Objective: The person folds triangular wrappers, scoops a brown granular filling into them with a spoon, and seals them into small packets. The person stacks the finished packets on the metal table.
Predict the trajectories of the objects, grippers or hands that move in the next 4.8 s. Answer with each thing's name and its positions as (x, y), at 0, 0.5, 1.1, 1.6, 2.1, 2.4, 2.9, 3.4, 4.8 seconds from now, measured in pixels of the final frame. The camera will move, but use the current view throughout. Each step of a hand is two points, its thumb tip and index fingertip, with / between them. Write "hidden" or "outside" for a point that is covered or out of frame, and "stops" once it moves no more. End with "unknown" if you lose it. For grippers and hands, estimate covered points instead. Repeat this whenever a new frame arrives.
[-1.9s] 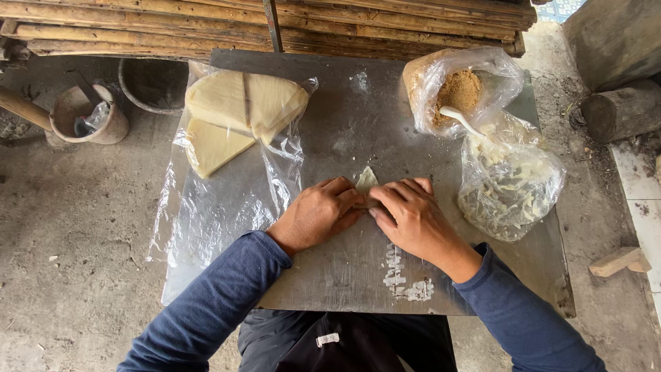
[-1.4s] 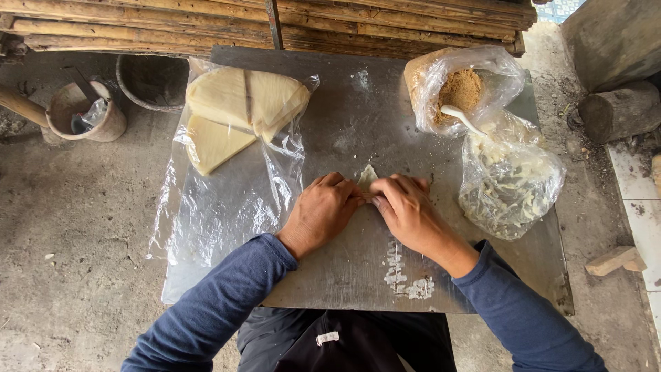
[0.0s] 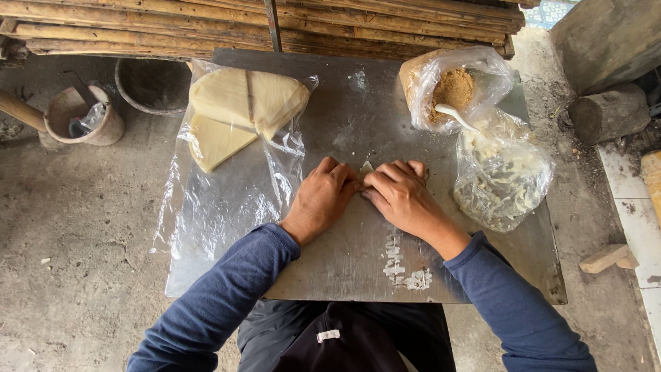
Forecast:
rolled wrapper packet: (364, 177) (363, 178) (363, 173) (362, 170) (357, 156) (360, 156) (357, 163) (361, 174) hidden
left hand: (356, 185)/(351, 178) (356, 181)/(352, 176) (353, 178)/(352, 169) (348, 176)/(352, 165) (343, 166)/(345, 145) (345, 169)/(346, 144) (347, 164)/(345, 155) (351, 171)/(349, 175) (207, 258)/(191, 245)
right hand: (365, 195)/(368, 188) (367, 191)/(368, 182) (371, 184)/(370, 174) (375, 178)/(372, 168) (386, 168)/(367, 141) (374, 164)/(368, 150) (366, 170)/(358, 155) (372, 176)/(368, 167) (362, 335)/(357, 330)

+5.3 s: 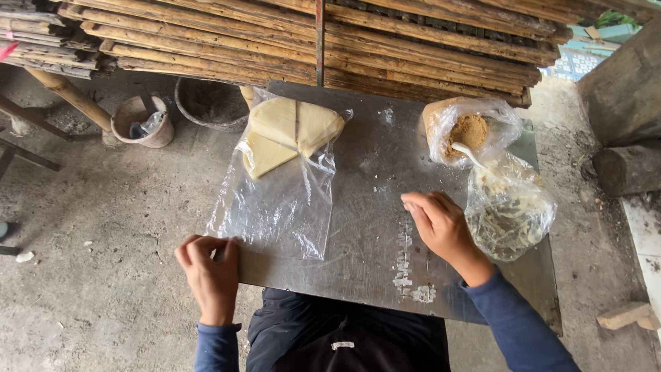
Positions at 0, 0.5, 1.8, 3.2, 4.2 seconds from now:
stack of triangular wrappers: (265, 154) (265, 154) (268, 152) (206, 355) (362, 163)
left hand: (232, 241)/(214, 245) (259, 236)/(253, 218) (274, 164)/(273, 169) (162, 340)/(188, 336) (354, 161)/(357, 152)
right hand: (412, 209)/(407, 200) (395, 211)/(393, 201) (396, 209)/(394, 202) (395, 215)/(392, 208) (388, 183)/(392, 166)

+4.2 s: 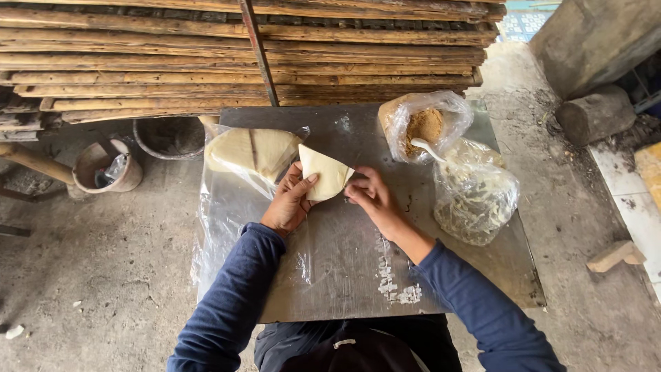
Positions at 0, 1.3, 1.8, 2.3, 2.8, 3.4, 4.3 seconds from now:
stack of triangular wrappers: (323, 174) (337, 178) (332, 181) (334, 188) (323, 176) stops
single triangular wrapper: hidden hidden hidden (349, 183) (367, 146) (340, 135) (333, 144)
left hand: (313, 174)/(315, 164) (328, 187)/(340, 182) (331, 185)/(344, 182) (330, 184)/(342, 184) (310, 174)/(318, 172) (305, 169)/(315, 168) (310, 172)/(318, 169)
right hand: (352, 188)/(355, 169) (342, 194)/(346, 176) (344, 189)/(345, 181) (356, 180)/(355, 181) (387, 131)/(384, 128) (345, 155)/(337, 147) (345, 157)/(342, 149)

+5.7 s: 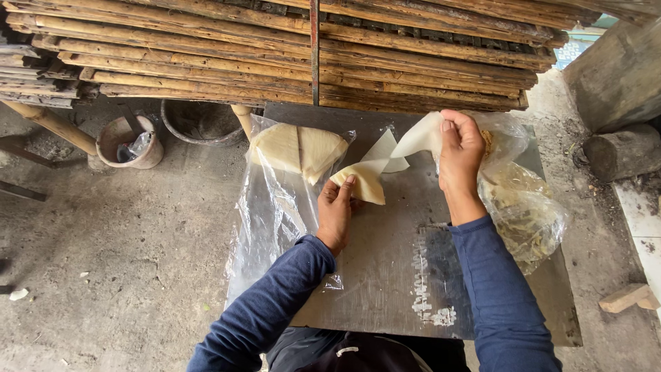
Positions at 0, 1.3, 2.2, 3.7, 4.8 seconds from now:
single triangular wrapper: (423, 137) (383, 151) (382, 155) (382, 155) hidden
single triangular wrapper: hidden hidden hidden (409, 142) (381, 152)
right hand: (445, 121)/(443, 113) (385, 171)/(377, 163) (382, 171)/(384, 161) (403, 152)/(400, 142) (386, 172)/(383, 161)

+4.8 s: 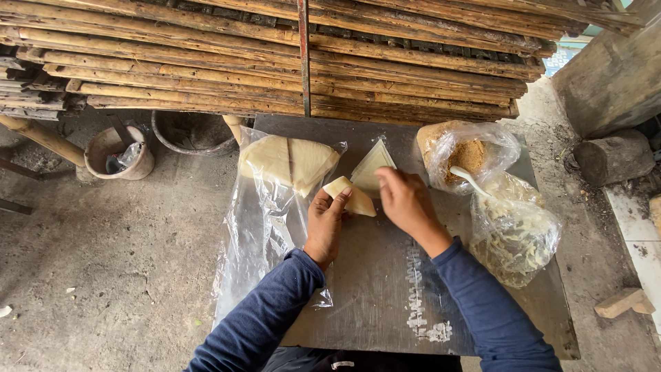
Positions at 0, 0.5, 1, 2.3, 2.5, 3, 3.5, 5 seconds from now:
single triangular wrapper: hidden hidden hidden hidden hidden (377, 197) (417, 159) (377, 174)
right hand: (379, 184)/(375, 173) (364, 198)/(366, 182) (398, 169)/(394, 169) (378, 202)/(370, 186) (385, 185)/(383, 177) (377, 195)/(369, 190) (430, 152)/(429, 151) (364, 209)/(368, 190)

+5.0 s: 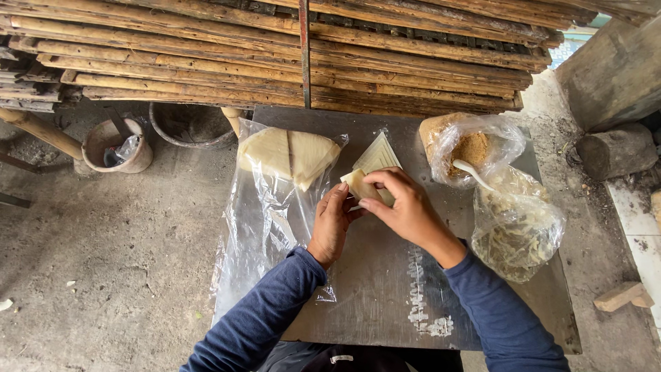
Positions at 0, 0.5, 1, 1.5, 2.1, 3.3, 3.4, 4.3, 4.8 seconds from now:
stack of triangular wrappers: (362, 187) (353, 186) (355, 186) (363, 194) (336, 184) (337, 185) (337, 185) (366, 193) (361, 202)
single triangular wrapper: hidden hidden hidden (378, 189) (431, 165) (373, 176) (374, 176) (377, 167) (377, 167)
left hand: (342, 185)/(358, 185) (358, 189)/(361, 185) (357, 187)/(363, 183) (360, 190)/(365, 188) (330, 177)/(337, 171) (331, 178)/(337, 171) (331, 178)/(337, 169) (362, 196)/(370, 194) (358, 193)/(363, 190)
right hand: (364, 202)/(369, 183) (363, 207)/(368, 183) (366, 205)/(370, 192) (389, 187)/(384, 184) (442, 157)/(444, 153) (367, 215)/(361, 208) (367, 215)/(361, 207) (371, 206)/(379, 186) (389, 189)/(387, 185)

